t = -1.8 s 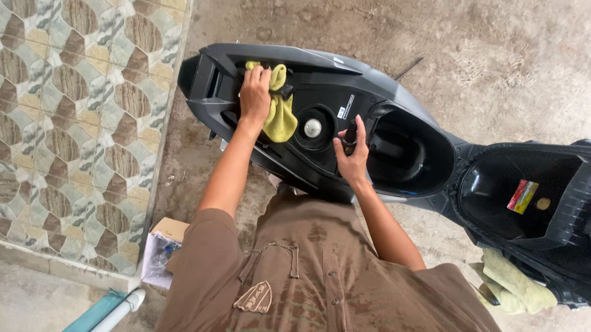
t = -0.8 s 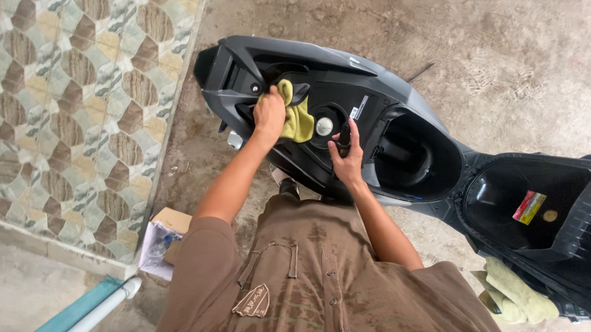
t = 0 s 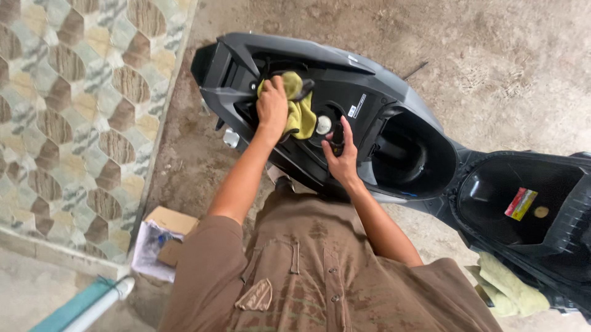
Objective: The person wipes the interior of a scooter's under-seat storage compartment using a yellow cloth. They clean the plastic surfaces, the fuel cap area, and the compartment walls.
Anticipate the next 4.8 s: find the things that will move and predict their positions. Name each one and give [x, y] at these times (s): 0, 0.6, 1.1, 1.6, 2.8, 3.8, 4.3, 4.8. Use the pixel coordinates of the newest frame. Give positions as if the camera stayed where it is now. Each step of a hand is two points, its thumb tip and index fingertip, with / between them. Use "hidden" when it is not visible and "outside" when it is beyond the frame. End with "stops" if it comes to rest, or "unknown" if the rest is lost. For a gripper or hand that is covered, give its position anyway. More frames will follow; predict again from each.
yellow microfiber cloth with dark edging: [297, 109] [301, 110] [295, 112] [299, 116] [326, 160] [329, 171] [332, 173] [327, 137]
small black spray bottle: [337, 136] [343, 136] [340, 130] [342, 134] [355, 141] [345, 136] [337, 140] [372, 125]
left hand: [277, 94]/[277, 84] [292, 84]/[293, 75] [275, 109]/[273, 93] [273, 111]/[271, 107] [311, 166]/[312, 161] [322, 180]/[325, 169] [329, 178]/[330, 166] [326, 140]/[319, 121]
right hand: [325, 143]/[345, 118] [331, 139]/[351, 115] [335, 134]/[349, 112] [334, 138]/[354, 113] [346, 144]/[369, 120] [341, 143]/[349, 117] [334, 140]/[334, 114] [356, 130]/[386, 109]

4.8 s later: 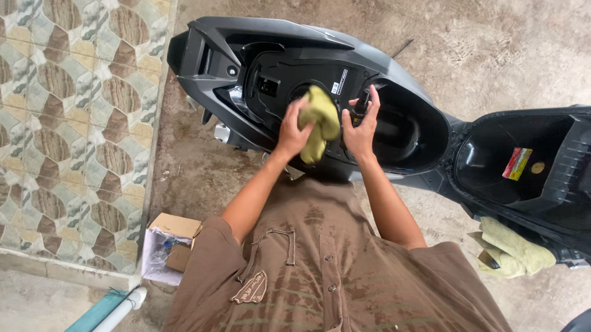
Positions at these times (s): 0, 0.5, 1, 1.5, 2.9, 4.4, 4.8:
yellow microfiber cloth with dark edging: [319, 122] [306, 119] [303, 116] [307, 130] [298, 117] [330, 132] [309, 104]
small black spray bottle: [361, 104] [288, 116] [255, 108] [262, 109] [265, 109] [266, 113] [267, 113]
left hand: [317, 126]/[309, 107] [300, 128]/[286, 106] [271, 111]/[252, 96] [274, 111]/[257, 96] [276, 110]/[261, 96] stops
right hand: [345, 111]/[373, 86] [304, 114]/[306, 94] [301, 107]/[309, 96] [307, 125]/[295, 113] [300, 113]/[305, 96] [339, 131]/[335, 116] [305, 109]/[314, 88]

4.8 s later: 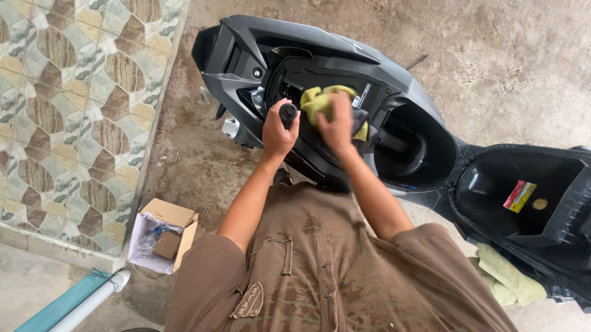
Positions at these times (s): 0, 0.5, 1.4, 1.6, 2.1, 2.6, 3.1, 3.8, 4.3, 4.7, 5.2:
yellow microfiber cloth with dark edging: [328, 109] [325, 130] [333, 152] [349, 140] [360, 143] [333, 115] [360, 162] [352, 160] [324, 140] [324, 144] [313, 132]
small black spray bottle: [288, 114] [289, 115] [285, 115] [275, 118] [267, 115] [270, 112] [271, 113] [285, 111] [254, 108] [255, 112] [262, 123]
left hand: [299, 112]/[286, 100] [299, 113]/[286, 102] [297, 113]/[284, 102] [291, 113]/[276, 102] [285, 117]/[267, 100] [285, 114]/[269, 98] [286, 114]/[272, 97] [296, 116]/[280, 97] [269, 110]/[253, 97] [270, 112]/[255, 99] [276, 117]/[260, 107]
right hand: [323, 114]/[335, 95] [323, 136]/[331, 132] [325, 142]/[325, 137] [339, 117]/[339, 108] [321, 160]/[327, 152] [298, 112]/[300, 107] [326, 176]/[327, 172] [320, 169]/[321, 167] [312, 123]/[314, 122] [307, 152]/[298, 143] [288, 115]/[281, 98]

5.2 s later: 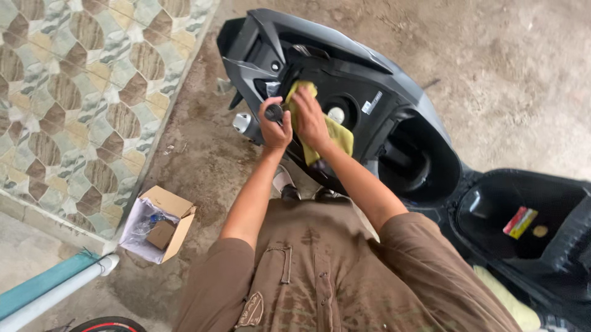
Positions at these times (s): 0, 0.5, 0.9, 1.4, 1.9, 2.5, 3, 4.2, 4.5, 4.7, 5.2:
yellow microfiber cloth with dark edging: [321, 131] [329, 138] [333, 144] [376, 105] [356, 122] [376, 119] [405, 105] [358, 134] [362, 139] [377, 119] [372, 123]
small black spray bottle: [274, 113] [279, 111] [278, 117] [277, 115] [278, 114] [290, 118] [339, 121] [327, 125] [325, 123] [323, 126] [322, 127]
left hand: [288, 109]/[275, 98] [292, 112]/[278, 99] [292, 114]/[282, 101] [293, 114]/[283, 103] [295, 113]/[285, 101] [304, 118]/[292, 106] [347, 128]/[338, 113] [339, 128]/[332, 118] [337, 127]/[328, 115] stops
right hand: [300, 111]/[296, 93] [307, 144]/[305, 130] [314, 142]/[313, 126] [387, 105]/[389, 94] [348, 111]/[349, 104] [359, 120]/[364, 109] [411, 98]/[417, 96] [342, 172]/[341, 165] [347, 143]/[368, 119] [363, 108]/[391, 89] [347, 146]/[349, 121]

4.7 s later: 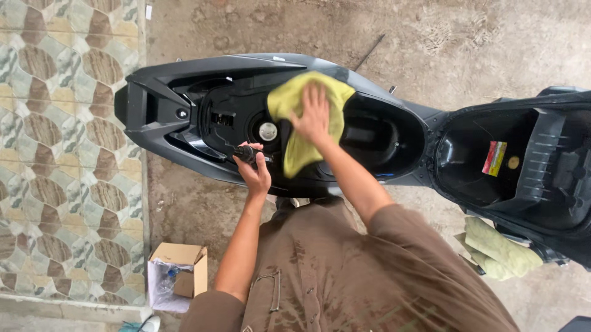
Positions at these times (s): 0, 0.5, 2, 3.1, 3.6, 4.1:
yellow microfiber cloth with dark edging: [308, 115] [303, 123] [357, 91] [357, 94] [394, 107] [404, 121]
small black spray bottle: [247, 155] [246, 157] [316, 135] [337, 131] [349, 139] [349, 141]
left hand: [261, 152]/[249, 144] [259, 155]/[246, 145] [327, 140]/[316, 122] [347, 137]/[334, 119] [357, 145]/[346, 125] [357, 149]/[347, 129]
right hand: [291, 111]/[308, 81] [290, 155]/[280, 132] [333, 113]/[334, 107] [357, 111]/[356, 105] [372, 112]/[378, 104] [402, 132]/[402, 128]

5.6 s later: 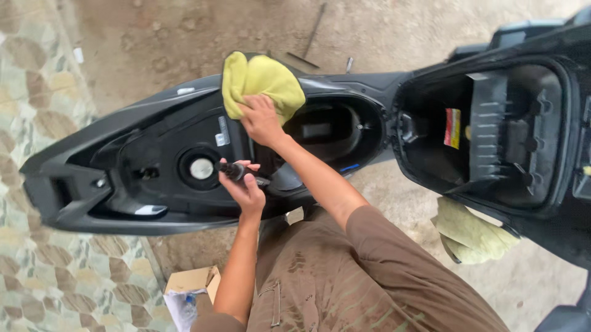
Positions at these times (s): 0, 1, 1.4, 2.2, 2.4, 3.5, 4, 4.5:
yellow microfiber cloth with dark edging: [261, 87] [239, 139] [272, 162] [297, 175] [295, 184] [267, 162] [263, 163] [280, 182]
small black spray bottle: [235, 172] [184, 178] [216, 166] [216, 166] [220, 166] [221, 164] [222, 173] [231, 173]
left hand: [249, 174]/[225, 160] [196, 181]/[180, 167] [223, 172]/[220, 161] [222, 170]/[222, 159] [225, 171]/[225, 159] [226, 170]/[224, 152] [226, 176]/[226, 160] [232, 178]/[237, 163]
right hand: [242, 119]/[237, 104] [253, 153]/[243, 140] [283, 194]/[273, 181] [285, 199]/[283, 185] [266, 196]/[267, 181] [239, 163]/[243, 147] [250, 182]/[250, 165] [255, 193]/[270, 183]

